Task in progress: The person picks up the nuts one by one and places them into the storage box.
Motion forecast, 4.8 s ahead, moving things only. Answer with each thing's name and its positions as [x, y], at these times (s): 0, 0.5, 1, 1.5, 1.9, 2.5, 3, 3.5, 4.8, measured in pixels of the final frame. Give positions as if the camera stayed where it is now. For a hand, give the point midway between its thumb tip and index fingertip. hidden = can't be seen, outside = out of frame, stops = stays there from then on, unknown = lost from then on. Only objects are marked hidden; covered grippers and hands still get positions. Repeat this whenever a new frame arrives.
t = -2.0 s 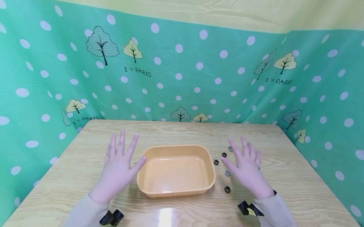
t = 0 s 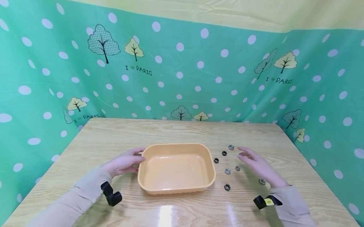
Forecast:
silver hex nut: [262, 182] [262, 182] [262, 182] [262, 182] [262, 182] [262, 182] [263, 181] [264, 178] [259, 162]
right hand: [237, 153] [254, 155] [261, 174] [263, 183] [263, 185] [263, 186] [264, 185] [264, 181] [258, 164]

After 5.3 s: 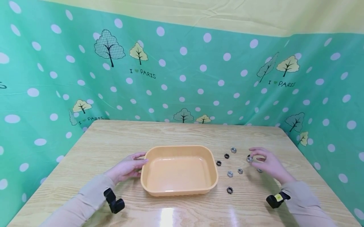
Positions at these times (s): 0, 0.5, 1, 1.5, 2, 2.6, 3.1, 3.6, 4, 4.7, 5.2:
silver hex nut: [250, 159] [239, 155] [226, 148] [211, 143] [191, 138] [171, 140] [159, 152] [158, 161] [158, 166] [158, 169] [158, 171]
right hand: [249, 162] [238, 159] [226, 152] [210, 145] [190, 141] [169, 143] [157, 155] [156, 164] [156, 169] [157, 172] [156, 173]

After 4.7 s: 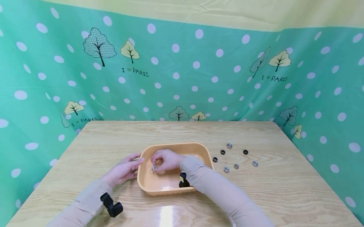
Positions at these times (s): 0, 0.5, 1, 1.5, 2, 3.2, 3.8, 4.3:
right hand: [153, 171] [152, 173] [152, 174] [151, 174] [151, 173] [162, 157] [177, 151] [195, 150]

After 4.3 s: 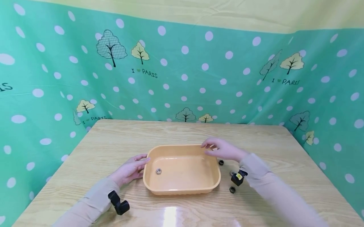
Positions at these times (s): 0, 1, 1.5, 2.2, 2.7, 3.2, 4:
right hand: [202, 151] [245, 156] [256, 161] [261, 168] [261, 171] stops

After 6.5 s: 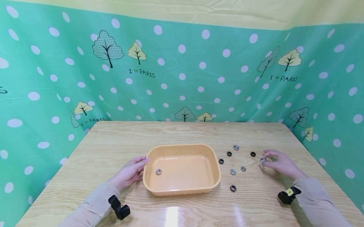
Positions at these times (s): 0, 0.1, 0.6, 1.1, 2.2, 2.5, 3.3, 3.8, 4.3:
silver hex nut: [262, 160] [262, 159] [259, 153] [250, 151] [228, 145] [221, 145] [203, 144] [186, 146] [177, 149]
right hand: [262, 163] [261, 163] [258, 157] [250, 154] [228, 148] [220, 147] [201, 147] [185, 149] [175, 152]

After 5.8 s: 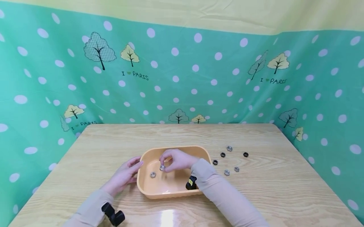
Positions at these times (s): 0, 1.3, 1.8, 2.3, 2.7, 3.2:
silver hex nut: [162, 168] [162, 179] [160, 181] stops
right hand: [161, 171] [160, 182] [159, 183] [157, 185] [156, 185] [155, 177]

